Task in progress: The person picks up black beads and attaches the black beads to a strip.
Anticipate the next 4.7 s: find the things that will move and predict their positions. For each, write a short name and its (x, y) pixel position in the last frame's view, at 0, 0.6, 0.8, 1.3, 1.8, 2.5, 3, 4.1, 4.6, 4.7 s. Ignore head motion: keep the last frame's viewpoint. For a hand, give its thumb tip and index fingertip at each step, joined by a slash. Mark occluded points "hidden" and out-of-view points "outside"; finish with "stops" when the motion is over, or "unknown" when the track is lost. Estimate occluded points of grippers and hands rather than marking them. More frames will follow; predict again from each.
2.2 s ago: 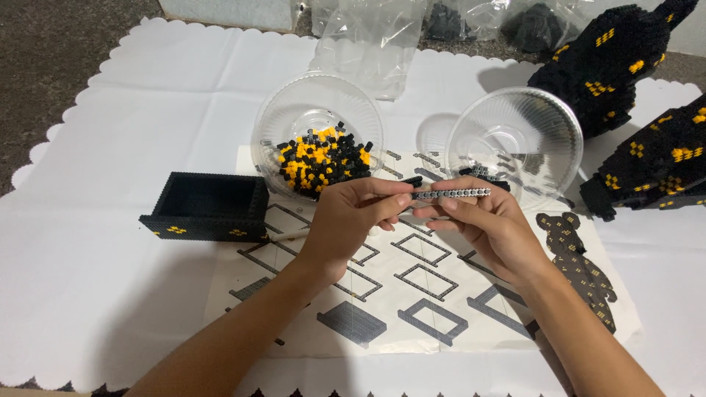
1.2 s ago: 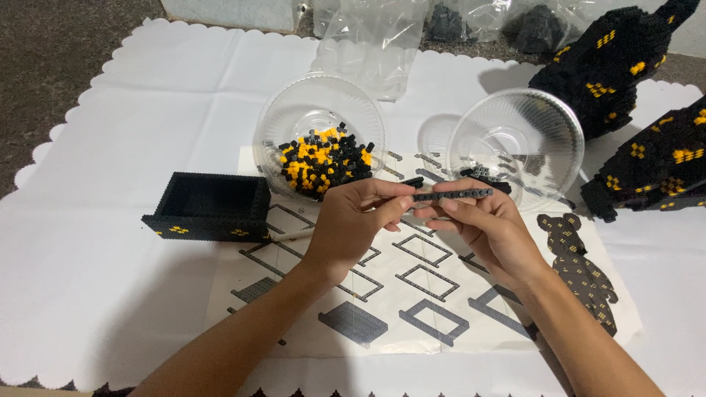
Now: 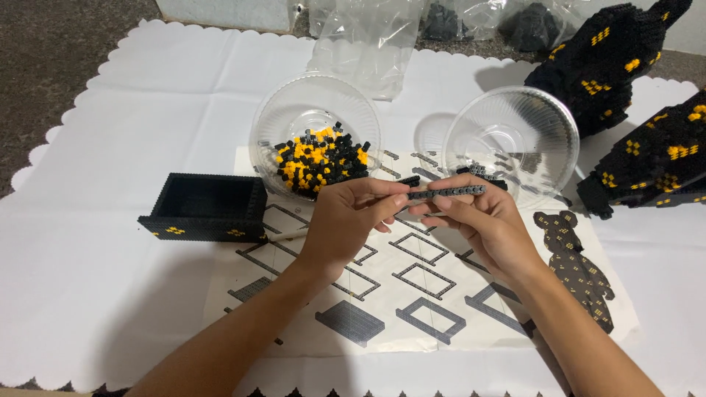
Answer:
short black bead strip: (447, 193) (447, 192) (446, 191) (451, 194) (452, 195) (411, 233) (409, 239) (411, 240) (408, 240) (404, 239)
small white plastic hammer: (293, 234) (293, 234) (293, 234) (293, 234) (293, 234) (293, 234) (362, 220) (402, 235) (406, 226) (411, 209)
left hand: (402, 199)/(403, 188) (405, 197)/(405, 188) (405, 196)/(406, 190) (409, 201)/(412, 189) (409, 198)/(411, 188) (395, 219)/(397, 218) (352, 228)/(353, 208) (379, 239)/(382, 252) (391, 229)/(389, 235) (399, 208)/(397, 223)
right hand: (439, 201)/(426, 187) (438, 201)/(427, 187) (437, 200)/(425, 187) (437, 206)/(428, 187) (440, 207)/(433, 188) (420, 244)/(406, 219) (420, 250)/(411, 232) (417, 248)/(407, 225) (418, 246)/(406, 226) (420, 245)/(411, 232)

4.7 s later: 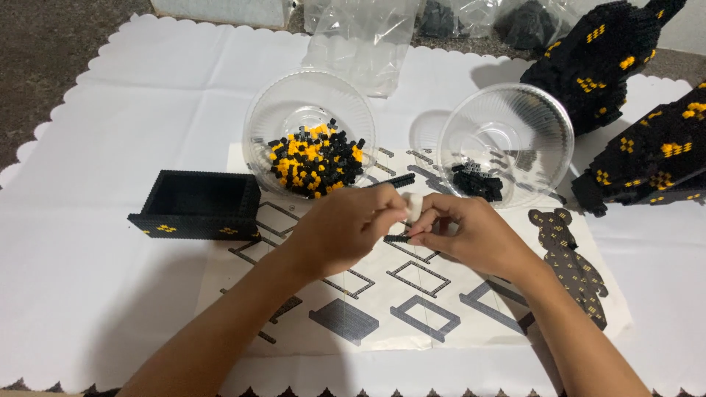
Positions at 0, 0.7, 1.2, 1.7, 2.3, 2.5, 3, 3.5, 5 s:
short black bead strip: (403, 238) (415, 238) (419, 238) (416, 236) (411, 236) (409, 235) (408, 235) (409, 238) (414, 240)
small white plastic hammer: (410, 208) (399, 184) (406, 237) (403, 228) (406, 220) (389, 186) (353, 233) (289, 224) (289, 224)
left hand: (397, 207)/(396, 221) (385, 189)/(386, 200) (387, 233)/(384, 248) (377, 242)/(375, 248) (395, 222)/(393, 236) (374, 187)/(373, 198) (344, 232)/(337, 233) (381, 242)/(388, 226) (378, 241)/(390, 222)
right hand: (418, 244)/(409, 230) (438, 244)/(424, 226) (428, 241)/(419, 227) (430, 238)/(419, 226) (431, 242)/(418, 228) (430, 238)/(418, 223) (427, 240)/(419, 224) (432, 245)/(421, 230) (441, 250)/(431, 238)

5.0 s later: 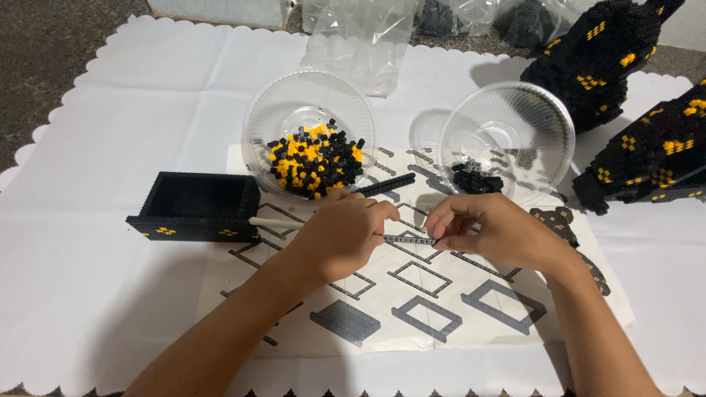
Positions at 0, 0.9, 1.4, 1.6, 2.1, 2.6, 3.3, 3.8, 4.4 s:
right hand: (442, 249)/(431, 238) (436, 246)/(425, 238) (438, 249)/(429, 238) (437, 248)/(428, 238) (436, 247)/(425, 237) (452, 245)/(439, 225) (447, 248)/(438, 233) (435, 245)/(424, 235) (432, 245)/(422, 237)

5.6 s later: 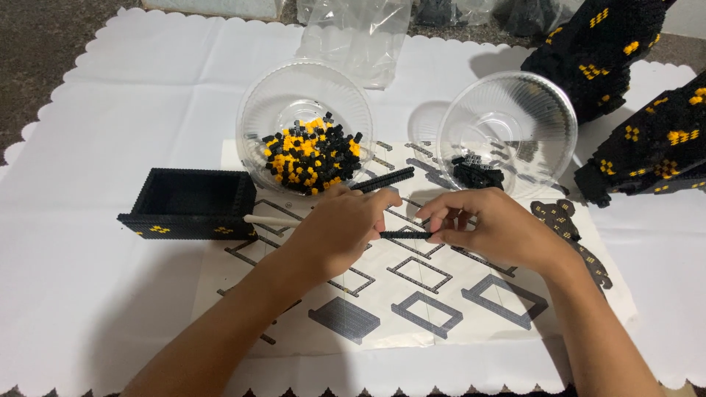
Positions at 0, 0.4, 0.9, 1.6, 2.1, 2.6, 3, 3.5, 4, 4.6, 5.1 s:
short black bead strip: (413, 235) (413, 234) (414, 233) (414, 233) (420, 237) (418, 229) (429, 198) (426, 203) (418, 206) (440, 193) (448, 186)
left hand: (372, 238)/(386, 220) (373, 237)/(385, 222) (357, 152)/(358, 145) (330, 181)/(341, 168) (322, 180)/(338, 167) (330, 145)/(342, 132) (359, 157)/(369, 153) (382, 179)/(392, 178) (391, 206)/(393, 197) (394, 194)/(400, 189) (393, 192)/(402, 179)
right hand: (433, 239)/(422, 228) (434, 241)/(426, 229) (436, 239)/(426, 228) (437, 239)/(423, 227) (438, 249)/(428, 230) (434, 238)/(423, 219) (448, 213)/(439, 179) (452, 218)/(441, 181) (444, 221)/(434, 187) (431, 210)/(427, 180) (424, 195)/(416, 178)

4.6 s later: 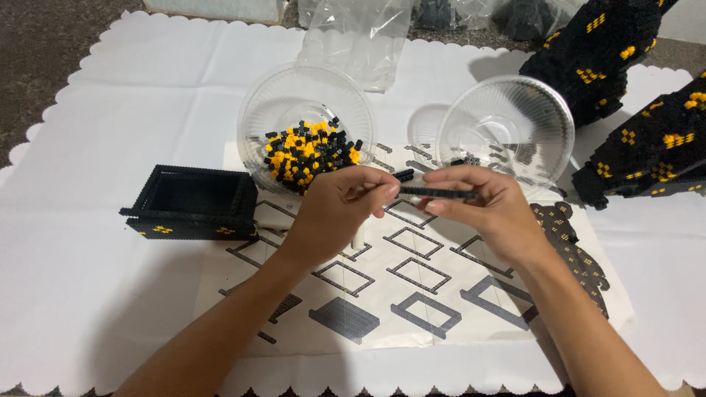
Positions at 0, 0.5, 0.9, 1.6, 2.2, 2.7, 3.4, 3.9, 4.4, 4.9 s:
short black bead strip: (438, 193) (446, 185) (449, 185) (450, 191) (450, 193) (449, 196) (417, 223) (403, 226) stops
small white plastic hammer: (356, 237) (356, 237) (356, 237) (356, 237) (356, 237) (356, 237) (356, 237) (351, 233) (404, 204) (394, 208)
left hand: (393, 194)/(399, 189) (392, 191)/(401, 179) (396, 190)/(403, 175) (399, 191)/(405, 179) (396, 193)/(401, 184) (394, 194)/(401, 181) (382, 213)/(385, 208) (342, 233)/(342, 229) (388, 208)/(387, 209) (380, 211)/(372, 217)
right hand: (430, 210)/(426, 180) (423, 195)/(415, 178) (430, 190)/(418, 179) (428, 197)/(420, 185) (426, 197)/(420, 186) (424, 198)/(418, 189) (420, 215)/(414, 200) (420, 230)/(407, 216) stops

